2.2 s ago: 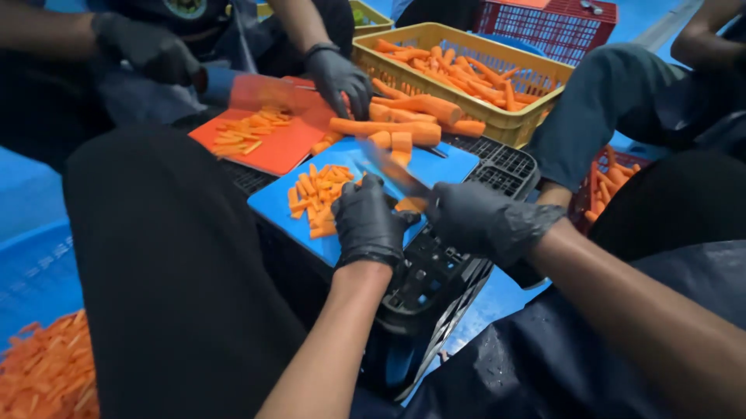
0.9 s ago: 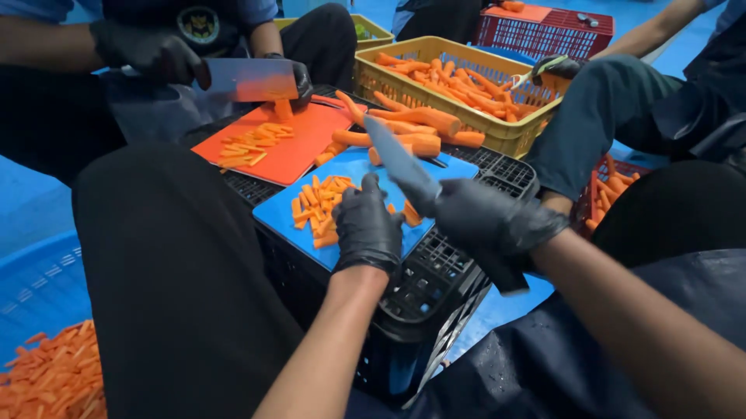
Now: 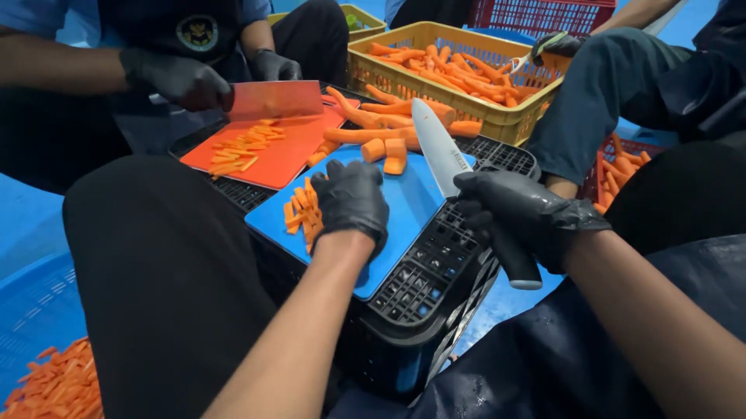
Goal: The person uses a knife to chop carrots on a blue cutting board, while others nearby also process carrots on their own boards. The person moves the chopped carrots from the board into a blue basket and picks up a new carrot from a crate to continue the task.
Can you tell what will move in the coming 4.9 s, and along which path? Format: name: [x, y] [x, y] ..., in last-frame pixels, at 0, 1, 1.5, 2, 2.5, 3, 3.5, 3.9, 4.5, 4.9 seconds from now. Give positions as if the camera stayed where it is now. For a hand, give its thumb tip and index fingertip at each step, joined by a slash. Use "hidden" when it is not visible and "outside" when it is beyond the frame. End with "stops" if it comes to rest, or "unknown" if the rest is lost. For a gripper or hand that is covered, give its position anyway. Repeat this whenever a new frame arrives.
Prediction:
chef's knife with black handle: [458, 185] [495, 180] [442, 194] [423, 196] [414, 200] [410, 196] [403, 199] [394, 199] [402, 202] [396, 207]
small stack of carrot slices: [395, 164] [432, 203] [400, 208] [395, 209] [392, 212] stops
left hand: [371, 191]/[378, 183] [447, 215]/[434, 193] [409, 217]/[383, 182] [404, 218]/[365, 180] [403, 219]/[361, 181] [398, 218]/[358, 184] [399, 219]/[354, 183] [391, 220]/[344, 180] stops
right hand: [456, 181]/[467, 198] [502, 184]/[505, 193] [442, 208]/[452, 213] [424, 205]/[441, 203] [410, 209]/[428, 204] [408, 204]/[427, 204] [414, 217]/[422, 215] [400, 207]/[416, 217] [402, 207]/[422, 214] [405, 229]/[400, 223]

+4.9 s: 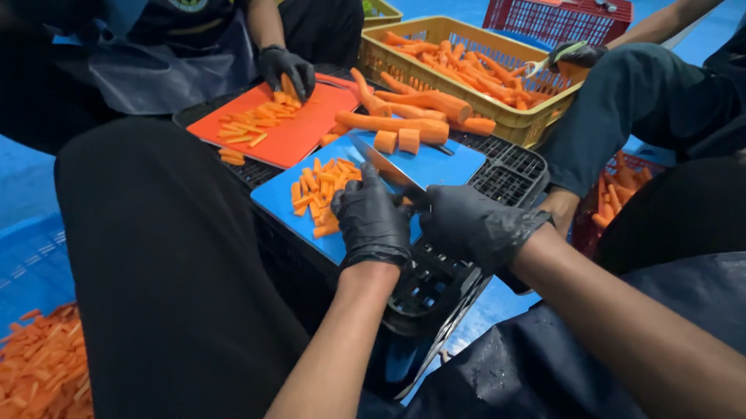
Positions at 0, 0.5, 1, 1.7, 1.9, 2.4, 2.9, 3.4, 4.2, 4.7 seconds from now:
chef's knife with black handle: [417, 196] [455, 160] [473, 183] [484, 180] [480, 187] [480, 197] [481, 193] [455, 174] [439, 187] [437, 176]
small stack of carrot slices: [406, 201] [418, 199] [428, 189] [432, 188] hidden hidden hidden hidden hidden hidden
short thick carrot chunk: [386, 141] [386, 141] [386, 141] [386, 141] [386, 141] [392, 130] [426, 170] [430, 182] [419, 184] [421, 189]
left hand: [412, 204]/[365, 161] [405, 199]/[384, 154] [425, 182]/[412, 177] [443, 183]/[429, 153] [427, 180]/[425, 179] [399, 125]/[391, 112] [437, 173]/[429, 152] [431, 168]/[410, 167] [421, 167]/[405, 171] [419, 173]/[402, 182]
right hand: [425, 218]/[419, 212] [462, 168]/[464, 171] [468, 185]/[470, 194] [478, 190]/[483, 202] [473, 194]/[477, 199] [474, 206]/[471, 218] [477, 204]/[473, 204] [461, 193]/[464, 188] [445, 213]/[451, 215] [438, 189]/[451, 200]

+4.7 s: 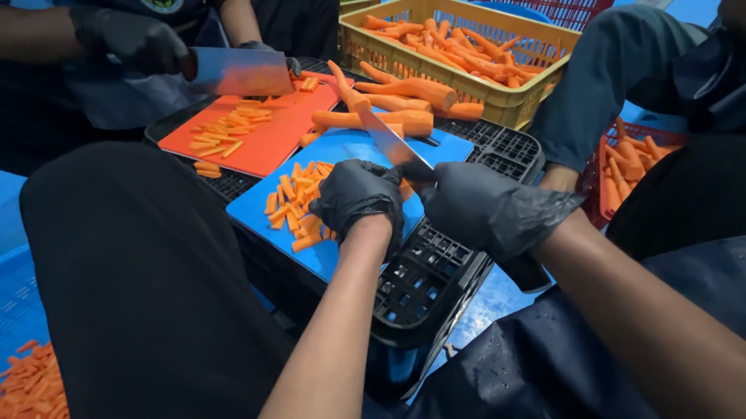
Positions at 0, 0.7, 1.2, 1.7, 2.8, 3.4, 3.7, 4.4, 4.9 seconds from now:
chef's knife with black handle: [420, 173] [415, 170] [411, 186] [409, 174] [410, 178] [487, 145] [466, 169] [445, 193] [432, 187]
short thick carrot chunk: [404, 189] [401, 188] [396, 186] [396, 190] [397, 194] [410, 176] [391, 157] [405, 190] [402, 190]
left hand: [400, 172]/[384, 182] [394, 174]/[380, 177] [391, 172]/[376, 175] [400, 170]/[377, 181] [402, 175]/[376, 186] [415, 191]/[400, 163] [402, 166]/[384, 149] [408, 206]/[395, 153] [410, 198]/[389, 165]
right hand: [421, 188]/[437, 197] [419, 191]/[432, 186] [422, 220]/[429, 215] [412, 191]/[430, 197] [412, 197]/[434, 205] [474, 151]/[481, 168] [473, 188]/[477, 197] [446, 214]/[460, 219] [430, 205]/[447, 205]

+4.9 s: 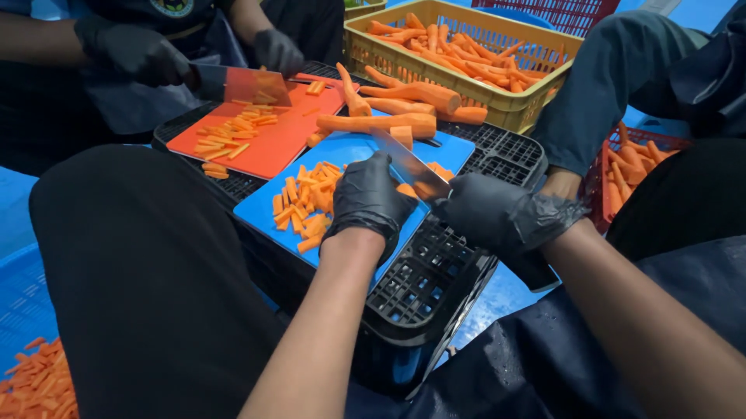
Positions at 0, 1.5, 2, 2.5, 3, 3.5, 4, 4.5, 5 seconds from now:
chef's knife with black handle: [435, 189] [429, 192] [427, 189] [423, 195] [419, 196] [425, 192] [458, 170] [484, 168] [485, 175]
flat carrot slab: [436, 171] [436, 171] [436, 171] [436, 171] [436, 171] [436, 171] [436, 171] [436, 171] [405, 164]
left hand: [413, 199]/[392, 166] [402, 202]/[366, 160] [402, 201]/[368, 166] [402, 205]/[364, 165] [384, 190]/[373, 176] [387, 196]/[356, 154] [416, 197]/[386, 147] [418, 187]/[394, 174] [401, 182]/[386, 150]
right hand: [432, 206]/[449, 207] [437, 212]/[450, 214] [435, 212]/[451, 213] [428, 214]/[441, 218] [425, 218]/[437, 216] [433, 218]/[448, 220] [447, 186]/[452, 200] [473, 175]/[473, 183] [482, 183]/[476, 192]

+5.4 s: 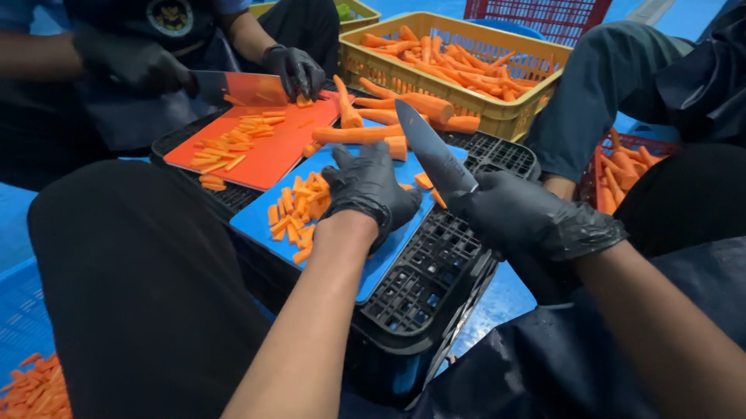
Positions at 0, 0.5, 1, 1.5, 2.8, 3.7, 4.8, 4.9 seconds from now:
chef's knife with black handle: [456, 186] [436, 190] [424, 197] [416, 198] [464, 159] [475, 166] [462, 180] [456, 176]
flat carrot slab: [404, 187] [389, 200] [379, 208] [377, 214] hidden hidden hidden hidden
flat carrot slab: [423, 180] [423, 180] [423, 180] [423, 180] [423, 180] [422, 177] [394, 187] [392, 188]
left hand: [419, 191]/[380, 136] [400, 202]/[387, 161] [403, 211]/[370, 171] [403, 214]/[369, 177] [429, 209]/[408, 183] [423, 177]/[412, 177] [403, 186]/[368, 167] [397, 190]/[372, 150]
right hand: [456, 199]/[469, 216] [437, 211]/[451, 213] [430, 225]/[444, 220] [422, 219]/[443, 226] [455, 166]/[460, 179] [468, 171]/[476, 182] [455, 169]/[452, 198] [453, 184]/[463, 195]

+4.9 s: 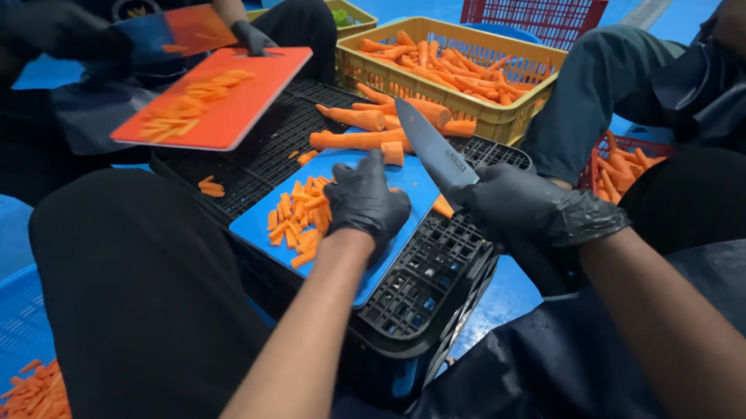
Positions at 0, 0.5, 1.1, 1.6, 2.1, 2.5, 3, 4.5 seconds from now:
chef's knife with black handle: [458, 179] [429, 194] [428, 194] [429, 194] [426, 197] [424, 201] [431, 185] [478, 170]
flat carrot slab: [394, 191] [400, 199] [399, 198] [398, 201] [396, 200] [396, 204] [389, 207] hidden
left hand: [399, 193]/[374, 153] [409, 205]/[377, 169] [412, 204]/[376, 170] [403, 211]/[375, 180] [403, 209]/[370, 177] [401, 210]/[358, 166] [390, 196]/[362, 163] [446, 199]/[448, 187]
right hand: [455, 187]/[465, 199] [433, 212]/[449, 206] [439, 223]/[427, 213] [435, 212]/[449, 208] [432, 222]/[425, 209] [430, 231]/[419, 216] [428, 194]/[436, 204] [479, 177]/[487, 186]

